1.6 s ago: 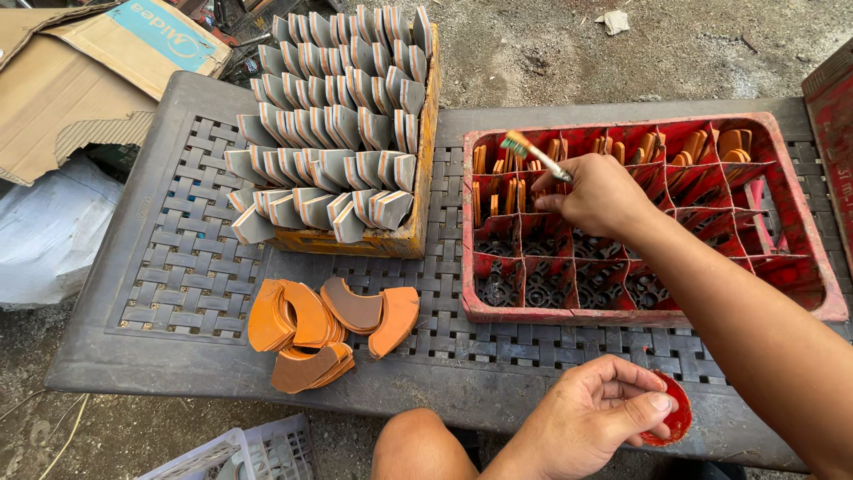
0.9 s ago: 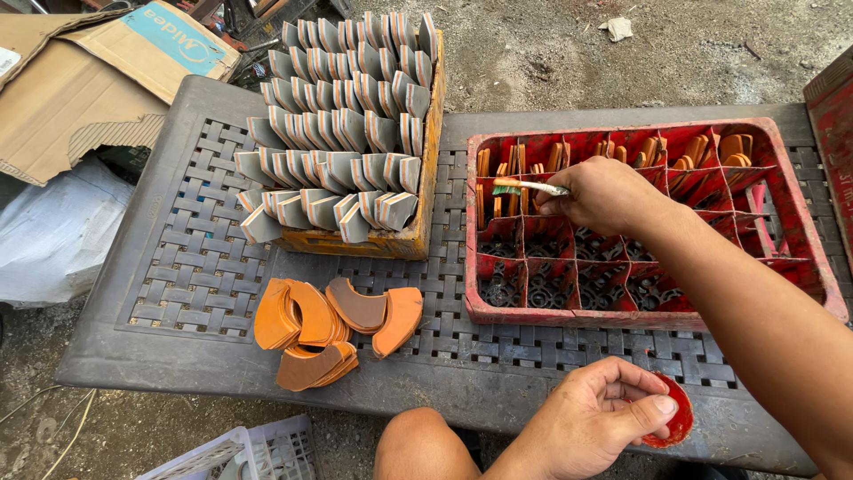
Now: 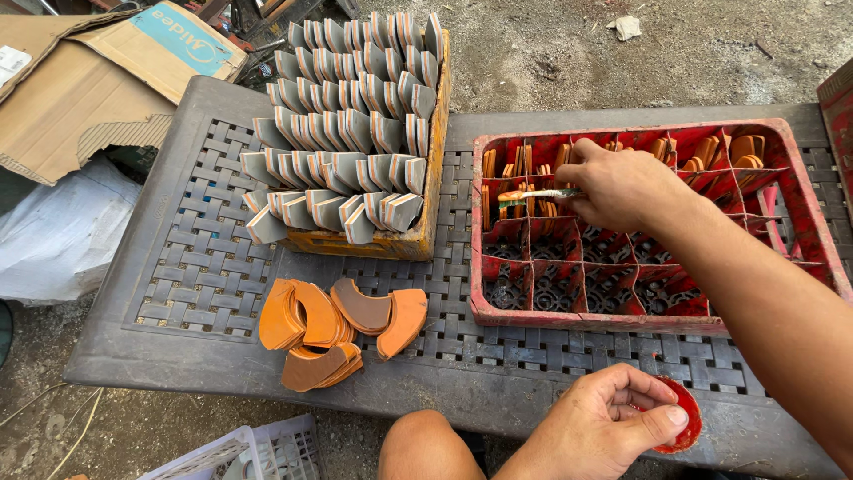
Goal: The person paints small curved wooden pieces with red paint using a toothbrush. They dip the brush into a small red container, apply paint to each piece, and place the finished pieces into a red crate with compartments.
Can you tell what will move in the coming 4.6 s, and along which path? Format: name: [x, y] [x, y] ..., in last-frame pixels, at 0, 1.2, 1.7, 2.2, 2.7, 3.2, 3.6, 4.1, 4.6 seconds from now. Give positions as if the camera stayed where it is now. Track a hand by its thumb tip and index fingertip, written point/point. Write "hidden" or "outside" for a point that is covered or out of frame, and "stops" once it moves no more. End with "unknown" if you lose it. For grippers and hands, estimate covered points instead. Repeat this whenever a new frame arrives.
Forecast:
green and white toothbrush: [546, 195] outside [844, 364] outside [776, 333] [742, 338] [737, 356] [696, 414] [688, 445]
small stack of curved orange pieces: hidden hidden outside [804, 447] [654, 385] [659, 380] [672, 387] [590, 342] [602, 354]
left hand: [677, 418]/[670, 404] [692, 446]/[688, 428] [721, 454]/[707, 434] outside/[760, 445] [643, 401]/[645, 358] [669, 442]/[655, 392] [688, 457]/[669, 407] [605, 393]/[582, 366] [615, 402]/[594, 372]
right hand: [573, 205]/[563, 181] outside [851, 402]/outside [793, 452]/[812, 407] [704, 354]/[693, 346] [670, 358]/[650, 305] [693, 380]/[682, 318] [736, 458]/[706, 413] [715, 473]/[706, 446]

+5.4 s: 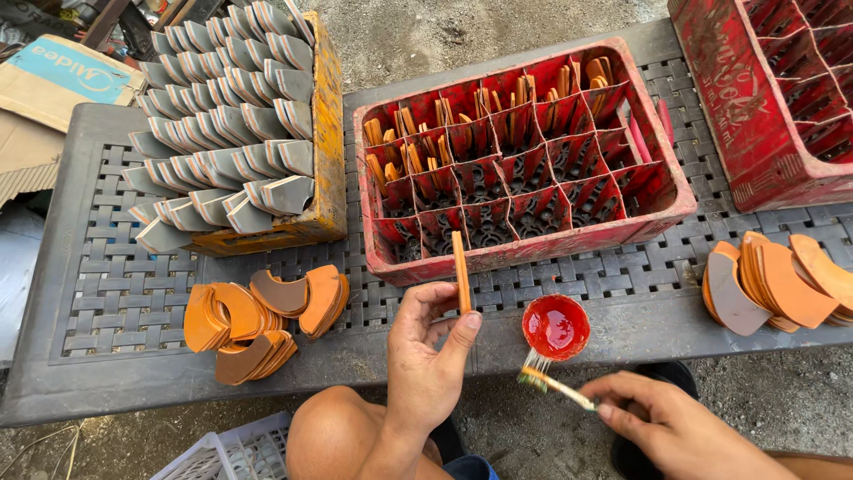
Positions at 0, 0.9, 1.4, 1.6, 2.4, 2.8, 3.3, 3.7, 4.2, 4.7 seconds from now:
green and white toothbrush: [576, 396] [530, 327] [555, 251] [540, 271] [521, 324] [528, 320] [569, 252] [565, 267] [543, 294] [589, 321]
small stack of curved orange pieces: [461, 273] [478, 292] [472, 302] [473, 303] [482, 294] [483, 295] [493, 300] [497, 301] [490, 301] [505, 319]
left hand: [476, 314]/[460, 291] [452, 325]/[463, 289] [446, 334]/[461, 296] [444, 339]/[459, 299] [491, 330]/[434, 262] [490, 332]/[437, 264] [498, 339]/[458, 274] [496, 342]/[466, 269] [497, 340]/[446, 271] [493, 350]/[474, 269]
right hand: [597, 415]/[585, 397] [549, 336]/[529, 309] [569, 285]/[561, 255] [556, 290]/[550, 261] [558, 340]/[536, 307] [562, 331]/[545, 308] [589, 282]/[590, 261] [587, 285]/[584, 263] [569, 318]/[557, 296] [586, 332]/[567, 249]

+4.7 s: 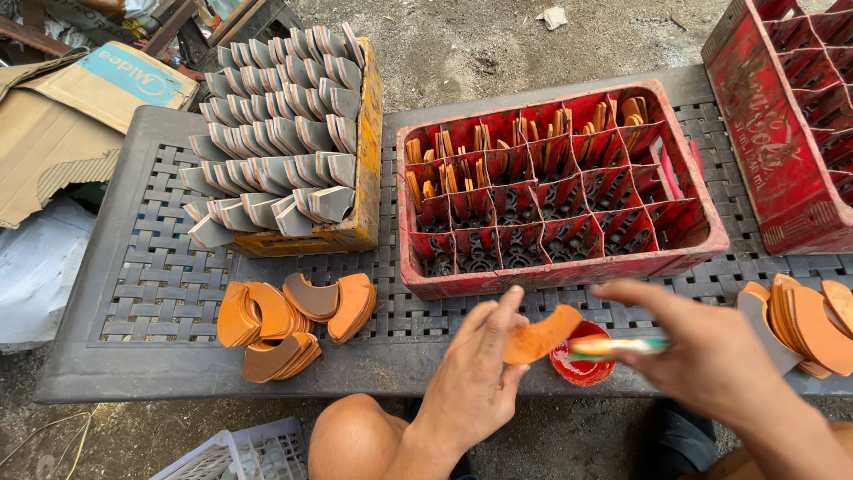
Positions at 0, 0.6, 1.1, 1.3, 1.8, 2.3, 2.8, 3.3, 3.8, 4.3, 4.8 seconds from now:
green and white toothbrush: [624, 347] [639, 345] [605, 301] [608, 324] [615, 336] [614, 306] [617, 349] [598, 317] [609, 295] [592, 312] [601, 319]
small stack of curved orange pieces: [541, 337] [540, 333] [559, 376] [543, 359] [542, 359] [533, 351] [545, 356] [522, 309] [529, 310] [539, 322] [539, 318]
left hand: [525, 367]/[515, 285] [548, 360]/[557, 310] [546, 400]/[579, 393] [523, 372]/[567, 365] [520, 376]/[564, 366] [519, 371]/[560, 356] [530, 376]/[571, 356] [517, 342]/[497, 301] [523, 338]/[503, 302] [521, 348]/[514, 309] [519, 345]/[512, 307]
right hand: [619, 357]/[605, 273] [570, 381]/[591, 332] [625, 321]/[628, 306] [626, 336]/[627, 310] [618, 343]/[612, 319] [627, 330]/[627, 313] [625, 343]/[619, 318] [615, 331]/[623, 305] [614, 315]/[628, 303] [602, 325]/[617, 306] [610, 329]/[619, 313]

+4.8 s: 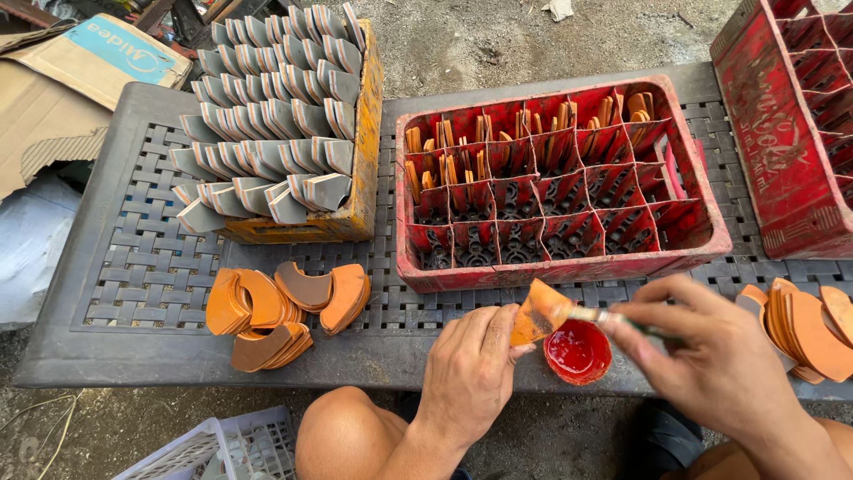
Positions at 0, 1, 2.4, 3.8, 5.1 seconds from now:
green and white toothbrush: [600, 317] [606, 288] [604, 304] [498, 132] [491, 131]
small stack of curved orange pieces: [537, 315] [537, 316] [492, 264] hidden hidden
left hand: [517, 342]/[511, 304] [521, 343]/[511, 306] [460, 275]/[502, 224] [570, 320]/[576, 314] [579, 334]/[584, 329]
right hand: [609, 328]/[618, 311] [608, 308]/[619, 293] [523, 277]/[534, 254] [502, 172]/[508, 165] [498, 166]/[505, 149]

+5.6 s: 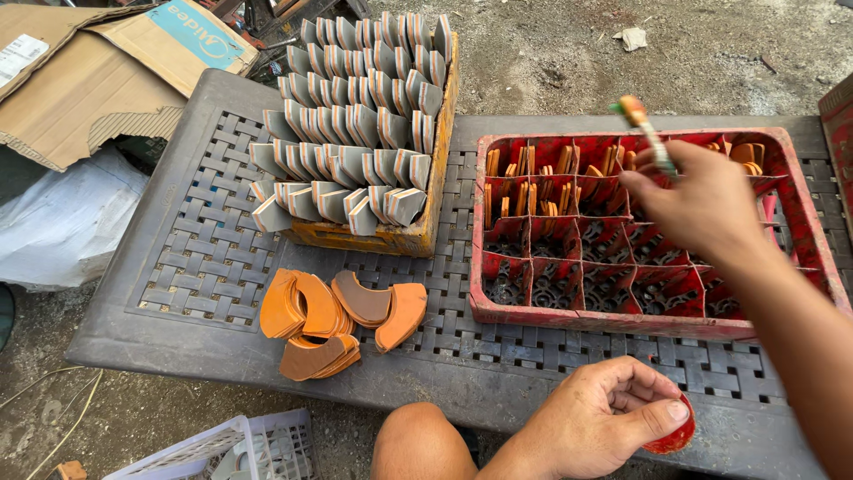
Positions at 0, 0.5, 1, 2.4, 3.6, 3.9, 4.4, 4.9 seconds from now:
green and white toothbrush: [650, 136] outside [837, 382] outside [834, 399] [851, 400] [839, 400] [699, 425]
small stack of curved orange pieces: hidden outside [845, 392] [671, 392] [725, 422] [729, 423] [719, 422] [591, 331]
left hand: [679, 410]/[674, 400] [689, 458]/[681, 443] [706, 473]/[693, 453] [673, 410]/[688, 411] outside/[744, 432] outside/[746, 437] outside/[733, 441] [620, 390]/[592, 345]
right hand: [626, 184]/[644, 172] outside [827, 425]/outside [776, 382]/[772, 385] [767, 437]/[737, 355] [776, 430]/[749, 366] [758, 422]/[739, 369] [730, 458]/[726, 428]

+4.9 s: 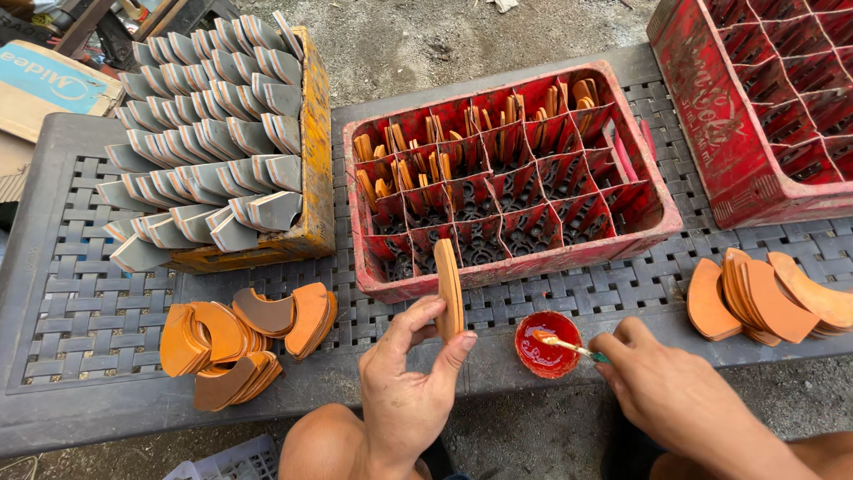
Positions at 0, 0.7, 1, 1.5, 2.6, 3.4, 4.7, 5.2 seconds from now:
green and white toothbrush: [578, 349] [572, 354] [585, 346] [570, 403] [577, 339] [564, 361] [569, 328] [600, 313]
small stack of curved orange pieces: [449, 289] [461, 315] [467, 318] [464, 303] [513, 329] [519, 323] [515, 330] [521, 326]
left hand: [471, 336]/[441, 302] [483, 363]/[453, 325] [486, 366]/[458, 329] [468, 344]/[458, 314] [485, 358]/[505, 323] [481, 348]/[507, 319] [487, 362]/[505, 325] [522, 365]/[495, 314]
right hand: [603, 371]/[601, 345] [609, 378]/[602, 372] [614, 388]/[612, 356] [604, 416]/[593, 415] [592, 354]/[587, 337] [606, 382]/[584, 360] [587, 349]/[583, 322] [631, 348]/[622, 317]

